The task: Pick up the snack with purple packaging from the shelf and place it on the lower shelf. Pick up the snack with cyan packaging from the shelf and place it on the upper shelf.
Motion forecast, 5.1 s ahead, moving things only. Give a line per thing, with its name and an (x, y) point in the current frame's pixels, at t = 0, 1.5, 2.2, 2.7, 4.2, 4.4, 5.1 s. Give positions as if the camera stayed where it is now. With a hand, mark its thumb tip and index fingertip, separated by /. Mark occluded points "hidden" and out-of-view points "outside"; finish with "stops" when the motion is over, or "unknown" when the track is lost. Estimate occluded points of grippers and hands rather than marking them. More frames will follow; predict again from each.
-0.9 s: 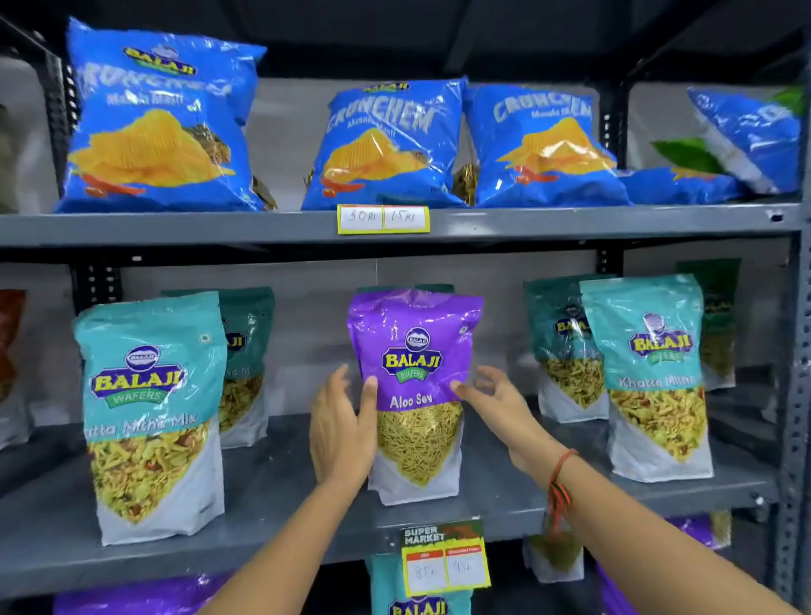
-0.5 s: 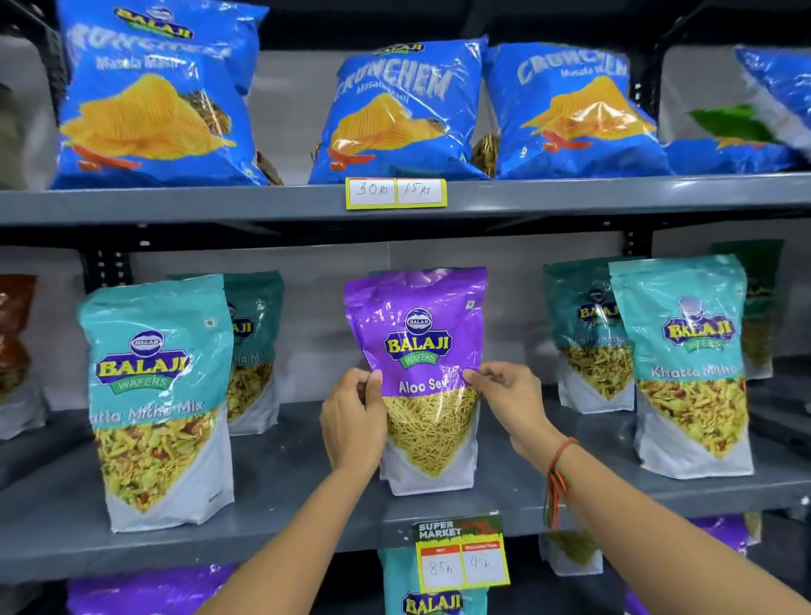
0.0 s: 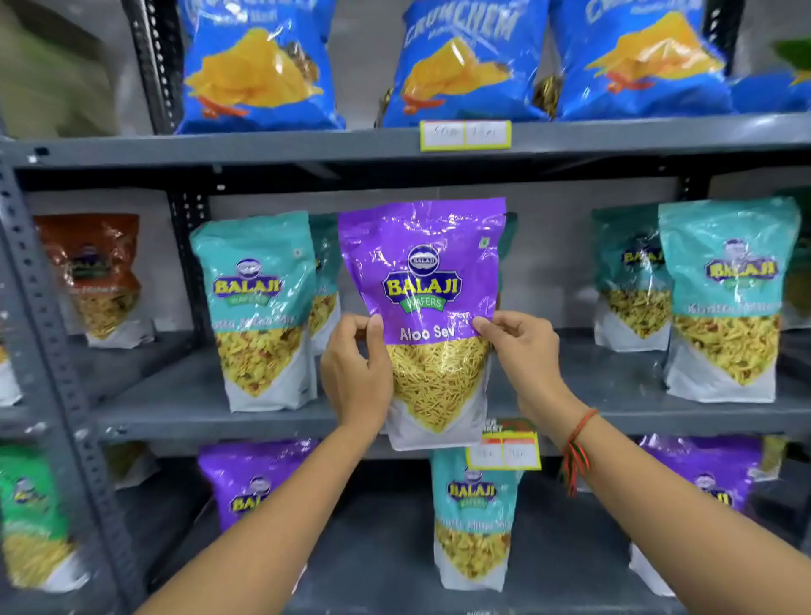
purple Balaji Aloo Sev pouch: (427, 323) (364, 507) (389, 486) stops
cyan Balaji Khatta Mitha Mix pouch: (474, 514) (474, 514) (474, 514) (487, 523) (462, 316) (463, 315) (489, 307)
left hand: (371, 317)/(374, 336) (338, 525)/(324, 525) (444, 490)/(431, 497) (451, 522)/(450, 547) (423, 298)/(425, 302) (435, 332)/(422, 319) (486, 383)/(457, 350)
right hand: (475, 317)/(475, 334) (402, 528)/(405, 523) (502, 504)/(506, 509) (513, 519)/(540, 552) (505, 297)/(496, 316) (495, 352)/(497, 328) (511, 387)/(511, 349)

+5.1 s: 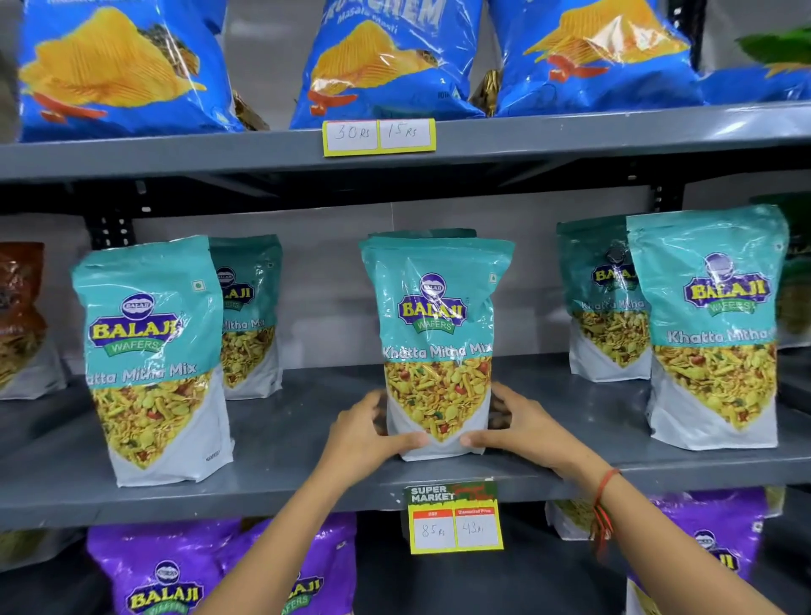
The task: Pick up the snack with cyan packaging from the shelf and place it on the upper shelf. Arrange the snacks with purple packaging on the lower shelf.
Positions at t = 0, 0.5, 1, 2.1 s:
purple Balaji Aloo Sev pouch: (313, 577) (313, 577) (313, 577) (424, 585)
left hand: (430, 443)/(401, 398) (385, 434)/(351, 393) outside outside
right hand: (463, 445)/(465, 395) (468, 416)/(497, 382) outside/(359, 610) outside

